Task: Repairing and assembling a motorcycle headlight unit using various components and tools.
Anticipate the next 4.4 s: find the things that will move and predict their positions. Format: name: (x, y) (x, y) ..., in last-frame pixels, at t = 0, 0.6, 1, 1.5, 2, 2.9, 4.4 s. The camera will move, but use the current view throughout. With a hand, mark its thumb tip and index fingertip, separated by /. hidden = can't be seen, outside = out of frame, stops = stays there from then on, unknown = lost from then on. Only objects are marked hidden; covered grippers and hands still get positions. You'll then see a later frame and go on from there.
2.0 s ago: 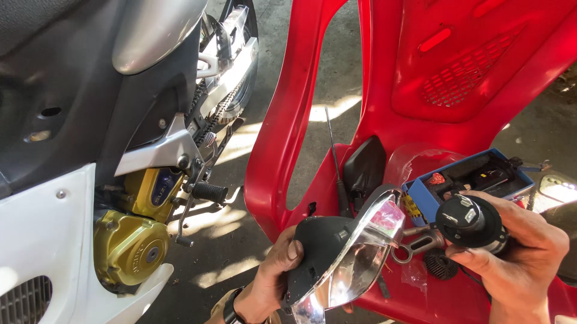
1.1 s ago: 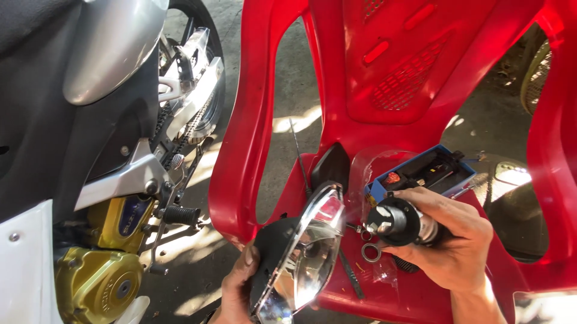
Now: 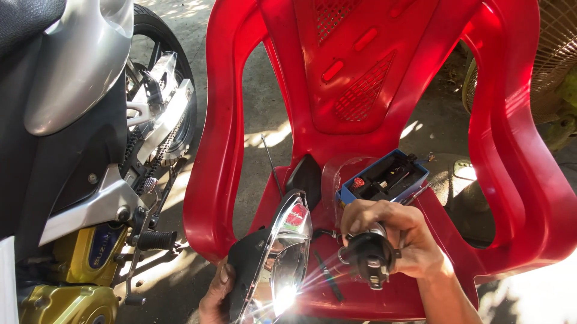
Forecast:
LED projector bulb: (371, 253) (361, 254) (355, 257) (351, 255) (347, 246) (349, 209) (346, 213)
right hand: (385, 273)/(358, 233) (382, 275)/(349, 231) (376, 271)/(347, 231) (376, 271)/(343, 230) (351, 275)/(338, 225) (330, 230)/(348, 189) (328, 233)/(344, 192)

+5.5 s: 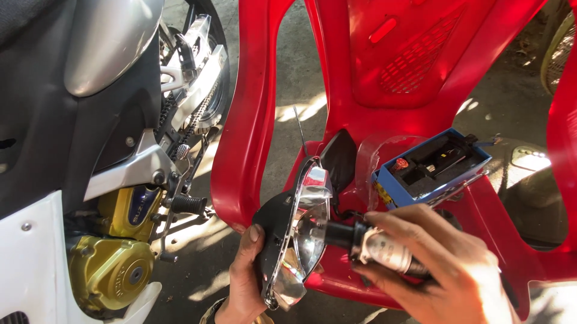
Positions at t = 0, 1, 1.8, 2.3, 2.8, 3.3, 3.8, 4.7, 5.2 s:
black and chrome headlight housing: (295, 234) (307, 231) (302, 230) (301, 226) (293, 229) (290, 225) (289, 222) (294, 222) (298, 226)
LED projector bulb: (374, 246) (338, 237) (330, 232) (323, 230) (325, 234) (320, 238) (315, 234) (320, 241) (323, 245)
left hand: (252, 227)/(291, 210) (265, 221)/(300, 226) (268, 217)/(295, 221) (269, 216)/(298, 222) (256, 212)/(294, 215) (249, 217)/(290, 216) (243, 218)/(286, 215) (254, 206)/(292, 209) (262, 215)/(299, 219)
right hand: (361, 269)/(372, 216) (329, 264)/(337, 213) (323, 256)/(331, 220) (314, 256)/(331, 220) (313, 259)/(326, 214) (311, 264)/(329, 222) (301, 260)/(326, 219) (323, 251)/(314, 209) (322, 270)/(317, 215)

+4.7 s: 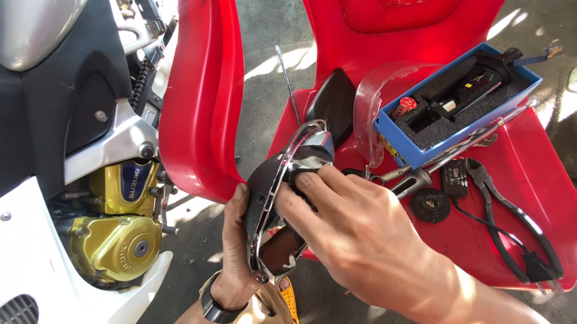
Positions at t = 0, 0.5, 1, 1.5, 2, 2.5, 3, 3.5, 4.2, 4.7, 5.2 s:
black and chrome headlight housing: (283, 200) (288, 205) (299, 203) (293, 205) (290, 215) (296, 215) (291, 215) (292, 218) (280, 230) (289, 255) (286, 279)
LED projector bulb: (297, 226) (301, 230) (304, 222) (289, 226) (277, 240) (286, 240) (282, 233) (283, 234) (274, 255) (273, 285) (272, 302)
left hand: (234, 187)/(282, 185) (243, 196)/(289, 197) (258, 198)/(300, 205) (235, 194)/(281, 184) (229, 195)/(294, 191) (237, 197)/(297, 194) (228, 193)/(295, 183) (232, 194)/(300, 189) (233, 202)/(301, 198) (240, 226)/(294, 212) (240, 248)/(305, 229)
right hand: (305, 235)/(283, 189) (304, 257)/(287, 196) (295, 243)/(297, 202) (340, 231)/(341, 157) (334, 215)/(343, 158) (327, 212)/(335, 156) (326, 211)/(334, 154) (326, 211)/(330, 154) (327, 215)/(328, 158) (340, 267)/(333, 220) (360, 320)/(339, 281)

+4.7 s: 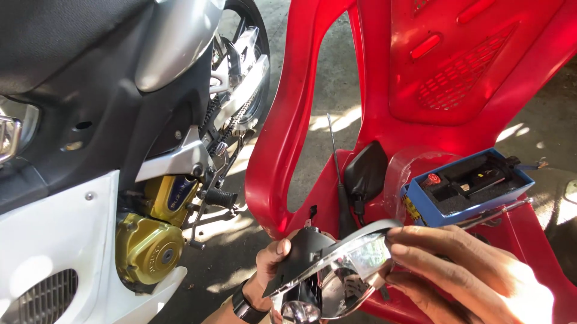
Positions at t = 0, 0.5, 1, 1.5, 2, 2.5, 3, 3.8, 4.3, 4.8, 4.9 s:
black and chrome headlight housing: (334, 270) (330, 289) (326, 304) (327, 293) (328, 292) (328, 291) (330, 289) (330, 284) (331, 278) stops
LED projector bulb: (302, 299) (301, 314) (300, 316) (299, 318) (300, 317) (300, 317) (298, 315) (298, 310) (301, 305) stops
left hand: (284, 241)/(326, 239) (283, 259)/(336, 255) (275, 293)/(339, 286) (278, 264)/(336, 261) (280, 260)/(330, 254) (277, 260)/(333, 258) (281, 257)/(336, 256) (282, 252)/(321, 244) (285, 246)/(326, 243) (288, 245)/(323, 240) (289, 242)/(324, 239)
right hand: (390, 280)/(397, 240) outside/(397, 286) outside/(386, 306) outside/(393, 287) outside/(392, 287) outside/(392, 284) (393, 316)/(393, 275) (401, 308)/(396, 267) (396, 294)/(394, 253) (393, 289)/(393, 251) (398, 282)/(395, 246)

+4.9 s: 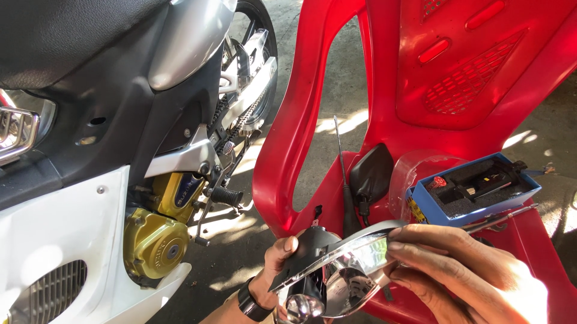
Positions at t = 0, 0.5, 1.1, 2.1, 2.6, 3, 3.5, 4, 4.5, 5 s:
black and chrome headlight housing: (335, 269) (343, 252) (340, 245) (338, 242) (337, 242) (337, 243) (338, 243) (337, 243) (337, 243) (334, 235)
LED projector bulb: (306, 295) (338, 278) (345, 257) (343, 251) (338, 253) (337, 254) (338, 254) (337, 254) (337, 254) (335, 240)
left hand: (292, 237)/(327, 236) (303, 222)/(349, 229) (303, 212)/(342, 219) (302, 209)/(343, 217) (298, 210)/(348, 219) (298, 209)/(352, 222) (300, 209)/(351, 220) (300, 209)/(352, 222) (299, 210)/(351, 221) (296, 203)/(345, 214)
right hand: (399, 274)/(396, 239) (414, 233)/(398, 210) (422, 230)/(389, 193) (414, 226)/(386, 196) (412, 224)/(387, 195) (413, 226)/(388, 195) (411, 224)/(387, 195) (411, 224)/(387, 195) (407, 223)/(385, 194) (369, 262)/(386, 212)

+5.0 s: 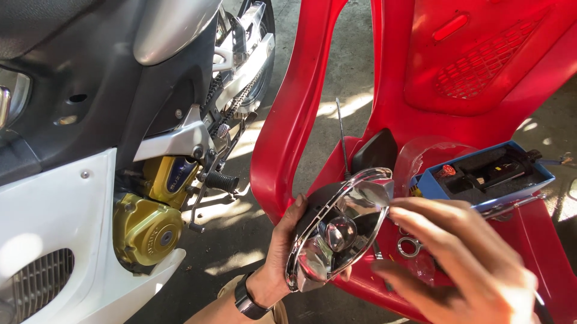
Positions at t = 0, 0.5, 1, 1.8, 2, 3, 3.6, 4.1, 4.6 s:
black and chrome headlight housing: (337, 229) (337, 230) (338, 233) (336, 227) (336, 220) (339, 247) (345, 248) (345, 241) (346, 237)
LED projector bulb: (339, 234) (347, 240) (351, 246) (358, 239) (359, 229) (319, 274) (313, 278) (317, 264) (324, 252)
left hand: (297, 195)/(349, 207) (302, 201)/(337, 207) (301, 207)/(341, 215) (294, 211)/(334, 219) (295, 202)/(339, 211) (279, 217)/(328, 210) (285, 216)/(337, 220) (289, 206)/(343, 218) (292, 198)/(352, 210)
right hand: (379, 260)/(401, 207) (351, 259)/(354, 206) (344, 264)/(357, 215) (347, 261)/(363, 203) (348, 251)/(361, 193) (433, 302)/(439, 252) (422, 258)/(431, 228) (418, 239)/(424, 215) (409, 230)/(415, 205)

